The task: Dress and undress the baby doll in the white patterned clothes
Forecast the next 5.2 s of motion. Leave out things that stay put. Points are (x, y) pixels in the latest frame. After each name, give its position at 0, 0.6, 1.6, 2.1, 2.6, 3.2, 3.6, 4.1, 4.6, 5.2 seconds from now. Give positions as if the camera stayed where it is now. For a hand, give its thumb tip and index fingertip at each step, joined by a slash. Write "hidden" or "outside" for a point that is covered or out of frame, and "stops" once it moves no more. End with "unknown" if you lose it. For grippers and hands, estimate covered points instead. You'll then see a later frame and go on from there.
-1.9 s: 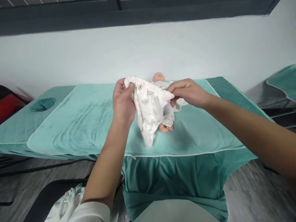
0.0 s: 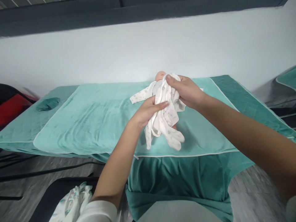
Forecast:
white patterned baby pants: (164, 114) (162, 112) (165, 119) (175, 131) (177, 133) (174, 124) (172, 116) (168, 111) (167, 110) (167, 107)
left hand: (168, 100)/(169, 98) (165, 106)/(166, 100) (168, 110)/(167, 108) (171, 123)/(173, 123) (175, 125)/(178, 123) (181, 115)/(179, 114) (175, 105)/(174, 104) (169, 98)/(168, 100) (164, 98)/(165, 100) (168, 94)/(167, 98)
right hand: (164, 78)/(161, 88) (164, 86)/(160, 95) (170, 102)/(168, 104) (174, 125)/(173, 122) (178, 124)/(175, 121) (180, 115)/(177, 116) (178, 108)/(177, 105) (175, 105)/(176, 105) (183, 100)/(182, 101) (169, 95)/(170, 97)

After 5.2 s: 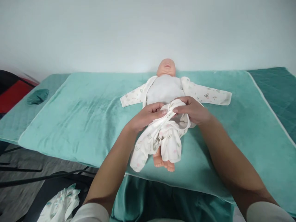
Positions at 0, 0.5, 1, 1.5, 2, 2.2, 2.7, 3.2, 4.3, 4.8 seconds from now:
white patterned baby pants: (164, 131) (163, 132) (163, 138) (165, 136) (167, 137) (169, 136) (167, 143) (165, 152) (162, 151) (159, 150)
left hand: (170, 111)/(168, 113) (162, 106)/(160, 112) (166, 114)/(167, 113) (166, 125)/(165, 121) (162, 112)/(167, 114) (170, 124)/(168, 120) (157, 129)/(161, 123) (157, 162)/(156, 148) (148, 153)/(148, 147) (142, 132)/(142, 128)
right hand: (171, 112)/(174, 112) (169, 109)/(165, 105) (162, 129)/(157, 118) (168, 116)/(168, 110) (165, 122)/(162, 112) (166, 117)/(168, 111) (160, 131)/(160, 124) (163, 140)/(157, 132) (158, 140)/(163, 137) (157, 144)/(162, 136)

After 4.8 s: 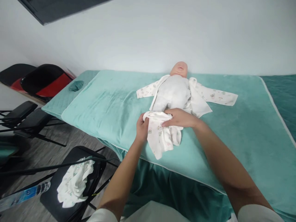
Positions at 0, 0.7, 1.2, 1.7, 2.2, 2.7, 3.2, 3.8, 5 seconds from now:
white patterned baby pants: (162, 133) (163, 127) (163, 126) (166, 123) (165, 125) (163, 128) (168, 123) (169, 118) (169, 119)
left hand: (150, 117)/(150, 115) (150, 111)/(146, 112) (151, 115)/(149, 122) (147, 109)/(148, 111) (161, 96)/(162, 97) (155, 117)/(157, 113) (160, 115)/(162, 113) (159, 91)/(159, 92) (158, 97)/(156, 98)
right hand: (160, 125)/(166, 121) (162, 115)/(166, 115) (162, 113)/(167, 113) (173, 105)/(174, 107) (178, 102)/(183, 109) (173, 123)/(176, 121) (180, 100)/(182, 102) (183, 95)/(188, 96) (185, 98)/(191, 100)

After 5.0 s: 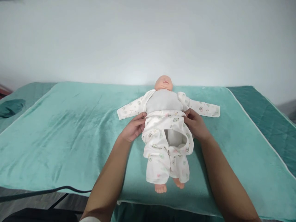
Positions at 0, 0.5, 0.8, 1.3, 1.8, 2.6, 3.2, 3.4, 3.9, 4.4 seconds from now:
left hand: (149, 120)/(146, 120) (147, 127)/(148, 119) (148, 130)/(147, 119) (150, 128)/(153, 119) (153, 120)/(155, 116) (155, 117)/(155, 114) (148, 115)/(147, 111) (150, 115)/(149, 113) (154, 118)/(151, 118) (151, 105)/(148, 105)
right hand: (180, 117)/(186, 118) (180, 121)/(175, 120) (179, 129)/(173, 122) (175, 122)/(174, 118) (175, 117)/(180, 116) (177, 115)/(181, 115) (178, 117)/(177, 114) (180, 117)/(177, 115) (182, 114)/(183, 113) (173, 110)/(179, 110)

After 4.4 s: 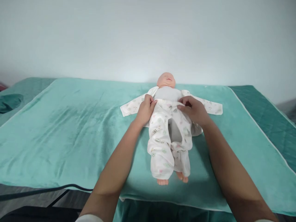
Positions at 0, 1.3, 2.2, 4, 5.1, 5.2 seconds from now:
white patterned baby pants: (170, 136) (168, 130) stops
white patterned baby shirt: (187, 94) (187, 94) (187, 94) (190, 100) (194, 107) (193, 107)
left hand: (155, 101)/(152, 102) (157, 95)/(157, 96) (155, 95)/(160, 93) unknown
right hand: (178, 106)/(184, 106) (172, 93)/(176, 97) (175, 93)/(171, 93) (183, 108)/(182, 111) (202, 104)/(202, 106) (199, 107)/(200, 110)

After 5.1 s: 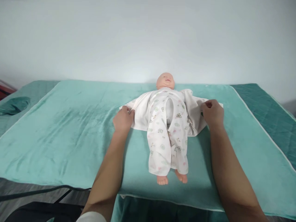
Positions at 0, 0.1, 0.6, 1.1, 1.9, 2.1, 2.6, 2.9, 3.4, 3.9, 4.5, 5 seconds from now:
white patterned baby shirt: (190, 108) (189, 108) (189, 107) (189, 108) (190, 108) (190, 108) (189, 108) (188, 105) (188, 102) (192, 109) (200, 105) (200, 105)
left hand: (132, 111)/(129, 111) (130, 111)/(129, 109) (138, 111)/(140, 110) (138, 111)/(141, 111) (139, 113)/(142, 112) (140, 113)/(142, 112) (140, 113)/(142, 112) (140, 113)/(142, 112) (140, 113)/(142, 112) (140, 112)/(142, 111) (154, 95)/(156, 96) (154, 95)/(155, 96)
right hand: (202, 104)/(201, 106) (199, 107)/(200, 110) (193, 105)/(196, 111) (192, 109)/(193, 112) (202, 112)/(201, 107) (198, 115)/(199, 109) (194, 110)/(196, 111) (189, 109)/(192, 109) (189, 107)/(190, 108) (212, 102)/(209, 99) (180, 100)/(180, 100) (176, 98)/(176, 98)

